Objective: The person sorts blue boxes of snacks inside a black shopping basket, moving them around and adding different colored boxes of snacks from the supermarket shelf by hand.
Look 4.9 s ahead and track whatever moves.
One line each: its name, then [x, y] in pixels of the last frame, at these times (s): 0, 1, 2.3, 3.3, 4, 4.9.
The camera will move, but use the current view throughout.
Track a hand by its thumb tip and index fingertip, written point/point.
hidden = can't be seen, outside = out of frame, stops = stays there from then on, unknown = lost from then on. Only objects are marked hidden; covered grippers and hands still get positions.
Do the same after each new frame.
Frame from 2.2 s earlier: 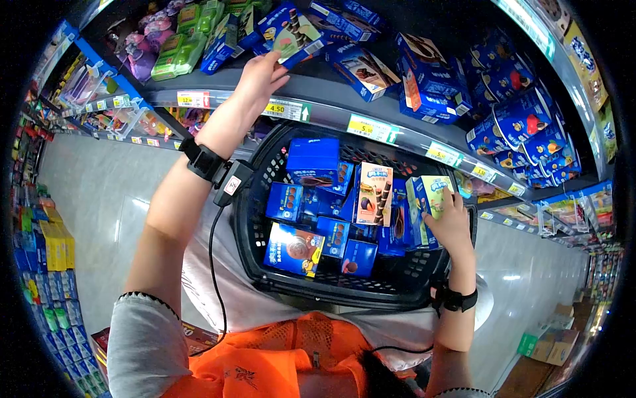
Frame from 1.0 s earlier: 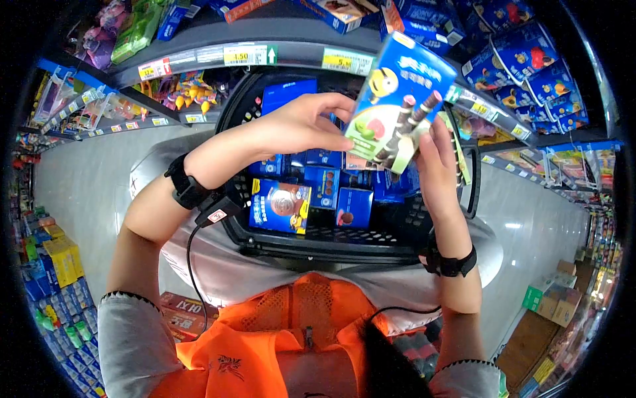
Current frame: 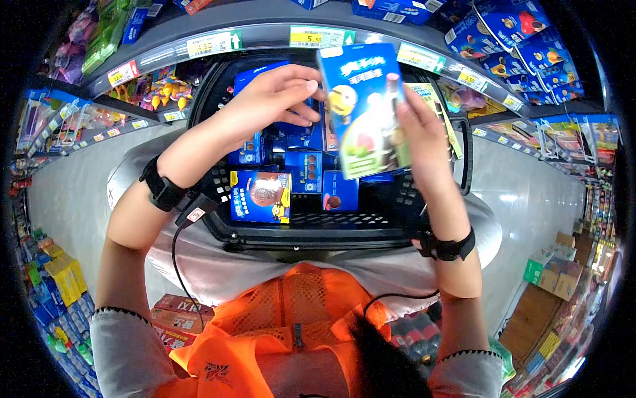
blue and green Minion wafer roll box: [364, 109] [424, 117] [345, 177] [350, 207] stops
pale green wafer roll box: [439, 117] [449, 165] [363, 202] [353, 170] hidden hidden
dark blue Oreo cookie box: [258, 80] [258, 80] [258, 80] [258, 80] [258, 80] [278, 112]
left hand: [317, 81]/[323, 80] [432, 104]/[420, 116] [356, 191]/[364, 197] [321, 207]/[329, 156] [321, 211]/[323, 186] [251, 125]/[268, 75]
right hand: [400, 100]/[394, 83] [442, 108]/[434, 123] [362, 186]/[351, 165] [352, 204]/[348, 176] [347, 207]/[351, 192] [330, 192]/[325, 154]

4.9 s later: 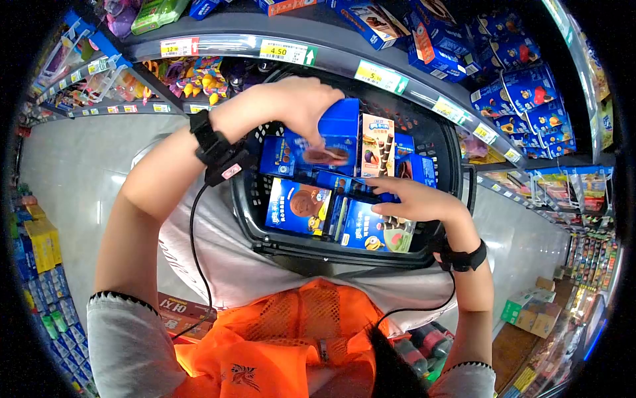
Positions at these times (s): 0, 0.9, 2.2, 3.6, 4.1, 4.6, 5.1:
dark blue Oreo cookie box: [333, 132] [356, 153] [295, 145] [297, 165] stops
small blue Oreo box: [279, 156] [298, 157] hidden [304, 122] [306, 123] [310, 120] [310, 120]
blue chocolate swirl wafer roll box: [437, 22] [437, 22] [437, 22] [437, 22] [440, 20] [490, 118] [424, 158]
left hand: [312, 138]/[334, 98] [278, 166]/[311, 127] [285, 116]/[274, 112] [292, 118]/[281, 110] [314, 116]/[302, 107] [372, 84]/[370, 85] [411, 153]/[408, 138]
right hand: [374, 210]/[369, 178] [370, 174]/[389, 126] [305, 161]/[316, 112] [331, 135]/[321, 127] [431, 33]/[471, 28] [548, 104]/[522, 83] [461, 134]/[431, 125]

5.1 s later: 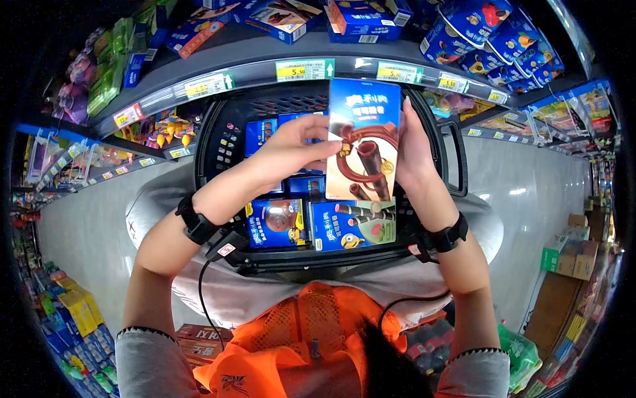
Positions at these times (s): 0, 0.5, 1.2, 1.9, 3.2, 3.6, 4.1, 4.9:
blue chocolate swirl wafer roll box: [363, 140] [298, 151] [265, 143] stops
blue and cream Minion wafer roll box: [363, 12] [363, 12] [363, 12] [357, 5] [331, 129] [322, 144] [360, 132] [355, 135]
left hand: [340, 142]/[342, 124] [289, 150]/[285, 122] [261, 174]/[286, 134] [356, 42]/[374, 21] [291, 92]/[309, 98] [314, 141]/[316, 147] [353, 141]/[346, 146] [327, 139]/[330, 139]
right hand: [406, 95]/[368, 98] [390, 111]/[372, 109] [380, 112]/[361, 115] [409, 83]/[391, 83] [353, 125]/[346, 126] [393, 98]/[378, 98] [423, 69]/[401, 67] [391, 36]/[392, 27]

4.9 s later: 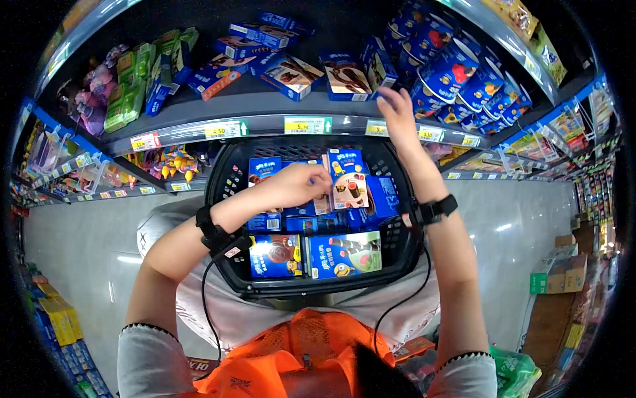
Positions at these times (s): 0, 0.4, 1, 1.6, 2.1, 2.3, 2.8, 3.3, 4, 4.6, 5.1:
blue and green Minion wafer roll box: [379, 66] [386, 69] [347, 158] [334, 179] [336, 244] [336, 257] [339, 258] [346, 258] stops
blue and tan chocolate wafer stick box: [289, 75] [289, 75] [289, 75] [289, 75] [289, 75] [289, 75] [289, 75] [289, 75] [299, 82] [347, 151] [340, 165]
left hand: [326, 183]/[327, 183] [304, 173]/[303, 162] [317, 146]/[319, 146] [317, 170]/[315, 169] [292, 140]/[304, 138] [302, 146]/[313, 142] [301, 149]/[311, 146] [296, 150]/[302, 135] [275, 88]/[320, 68] [338, 186]/[370, 186] [300, 150]/[311, 125]
right hand: [378, 99]/[379, 90] [398, 68]/[403, 61] [387, 162]/[381, 144] [347, 205]/[351, 161] [356, 262]/[338, 217] [351, 277]/[328, 234] [350, 279]/[327, 234] [370, 163]/[367, 133] [407, 128]/[396, 115] [372, 148]/[352, 143] [359, 142]/[347, 143]

